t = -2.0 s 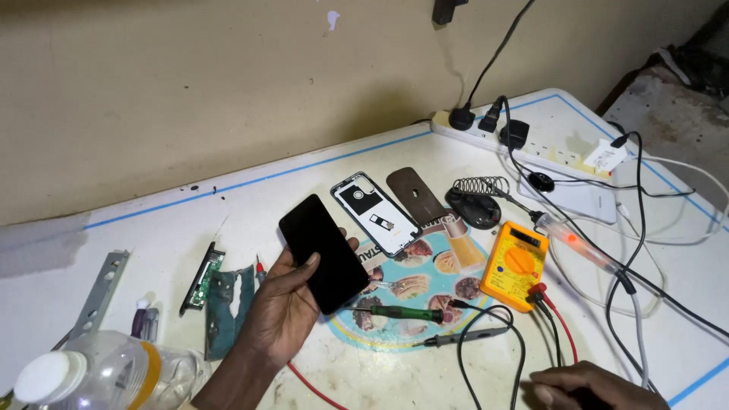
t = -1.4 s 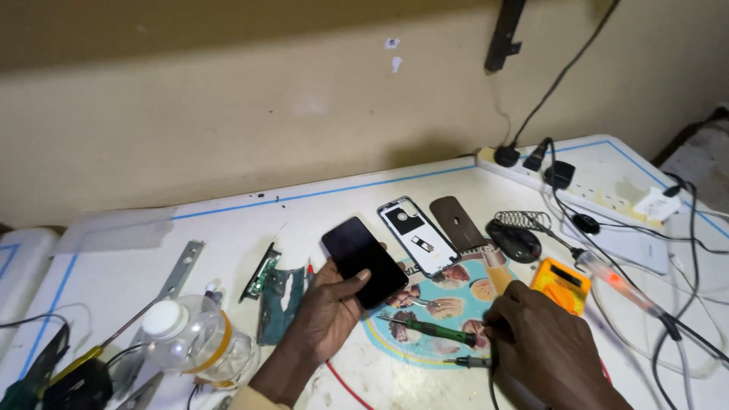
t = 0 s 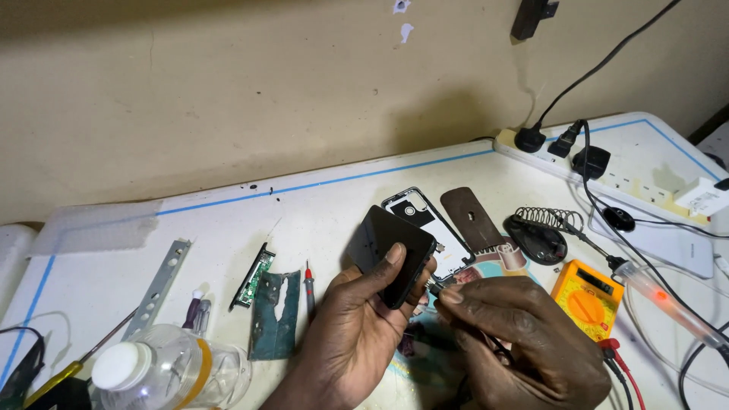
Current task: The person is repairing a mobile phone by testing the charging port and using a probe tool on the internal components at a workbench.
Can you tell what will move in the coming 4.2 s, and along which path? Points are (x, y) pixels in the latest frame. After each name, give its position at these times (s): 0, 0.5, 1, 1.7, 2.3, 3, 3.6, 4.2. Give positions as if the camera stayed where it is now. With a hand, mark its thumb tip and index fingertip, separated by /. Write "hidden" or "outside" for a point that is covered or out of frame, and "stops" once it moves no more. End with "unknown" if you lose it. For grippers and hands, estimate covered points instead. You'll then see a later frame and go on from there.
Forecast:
black smartphone: (391, 254) (399, 258) (377, 246) (370, 244) (364, 232) (370, 233) (395, 254) (380, 250)
black charging cable: (492, 344) (504, 359) (505, 362) (437, 297) (439, 282) (439, 330) (421, 356) (417, 352)
left hand: (399, 251)/(403, 232) (406, 258)/(413, 232) (396, 250)/(377, 197) (397, 251)/(347, 191) (396, 249)/(361, 206) (394, 255)/(370, 223) (397, 285)/(381, 234) (385, 320)/(359, 251)
right hand: (438, 300)/(447, 298) (440, 306)/(449, 306) (437, 296)/(445, 299) (447, 305)/(440, 303) (430, 300)/(428, 292) (439, 313)/(435, 287) (504, 376)/(501, 353) (405, 275)/(390, 252)

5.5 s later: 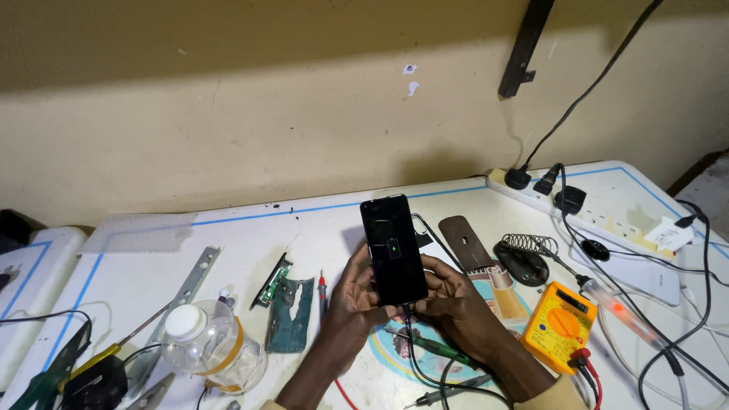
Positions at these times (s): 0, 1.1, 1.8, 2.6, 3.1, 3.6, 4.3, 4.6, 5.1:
black charging cable: (412, 351) (409, 347) (407, 340) (398, 325) (398, 325) (400, 330) (399, 335) stops
left hand: (400, 313)/(370, 241) (404, 312)/(381, 238) (404, 314)/(387, 245) (389, 300)/(365, 229) (391, 301)/(367, 235) (395, 300)/(373, 236) (393, 303)/(369, 239) stops
right hand: (417, 311)/(407, 258) (409, 275)/(406, 263) (383, 230)/(400, 221) (389, 265)/(389, 253) (414, 242)/(395, 261) (416, 248)/(398, 265) (410, 249)/(401, 274) (409, 249)/(388, 264) (409, 250)/(394, 270)

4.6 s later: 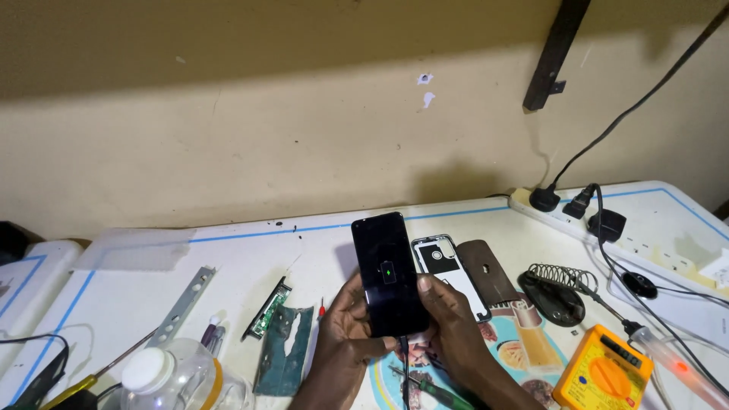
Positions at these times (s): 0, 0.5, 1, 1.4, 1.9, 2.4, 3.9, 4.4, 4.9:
right hand: (421, 280)/(396, 295) (421, 281)/(403, 302) (419, 280)/(405, 308) (420, 279)/(400, 298) stops

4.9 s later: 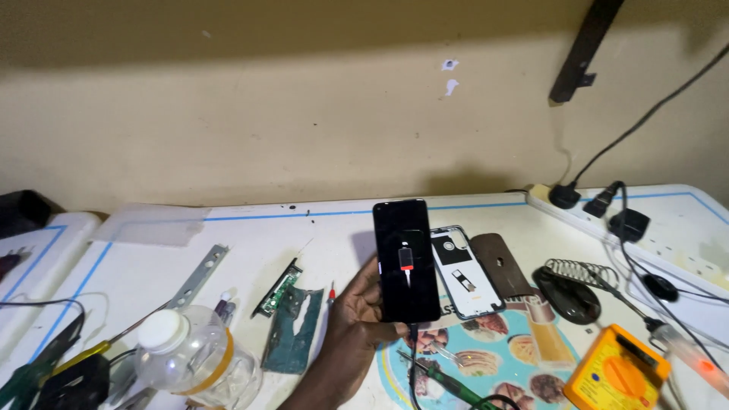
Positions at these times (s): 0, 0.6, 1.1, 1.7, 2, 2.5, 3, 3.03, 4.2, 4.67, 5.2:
black smartphone: (407, 261) (403, 265) (402, 268) (406, 277) stops
black charging cable: (412, 368) (414, 375) (415, 376) (415, 385) stops
left hand: (407, 331)/(386, 251) (407, 339)/(388, 258) (378, 285)/(389, 255) (392, 292)/(396, 265) (383, 292)/(391, 259) (378, 289)/(390, 260) (384, 290)/(396, 257) (384, 290)/(397, 258) (380, 293)/(393, 260) (384, 289)/(395, 259) (406, 337)/(396, 263)
right hand: (704, 332)/(653, 366) (432, 280)/(409, 274) (432, 281)/(411, 277) (416, 305)/(406, 283) (431, 306)/(413, 285) (429, 300)/(416, 281) (427, 300)/(414, 282) (427, 300)/(414, 282) (428, 303)/(416, 283) (435, 295)/(415, 277) (436, 281)/(420, 296)

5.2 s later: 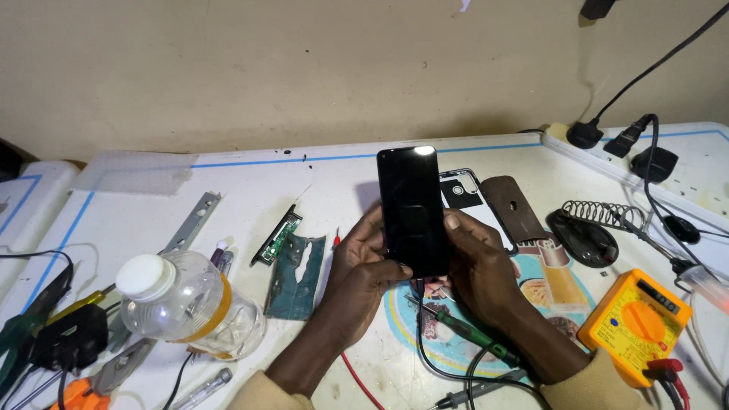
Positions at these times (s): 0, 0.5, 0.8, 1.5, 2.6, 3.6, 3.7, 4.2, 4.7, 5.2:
left hand: (412, 274)/(402, 199) (398, 231)/(404, 199) (399, 231)/(405, 198) (400, 230)/(408, 198) (400, 231)/(408, 198) (387, 224)/(402, 193) stops

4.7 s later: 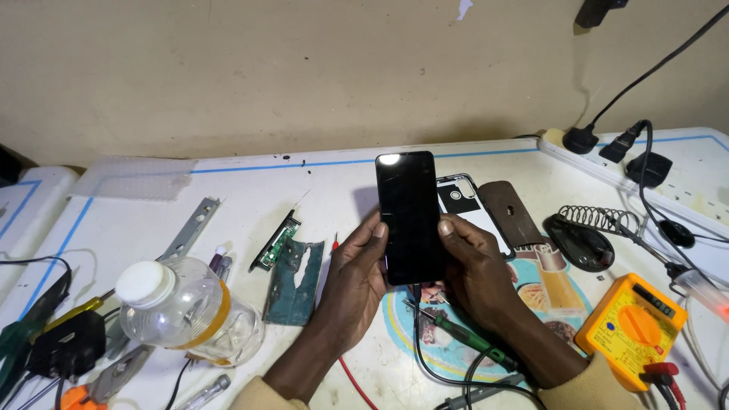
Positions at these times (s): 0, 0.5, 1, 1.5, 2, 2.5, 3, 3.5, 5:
right hand: (438, 222)/(421, 237) (437, 223)/(425, 241) (438, 222)/(420, 238) (439, 222)/(426, 240) (439, 222)/(420, 234) (438, 221)/(425, 241) (438, 222)/(419, 235) (439, 221)/(423, 238) (437, 218)/(434, 248)

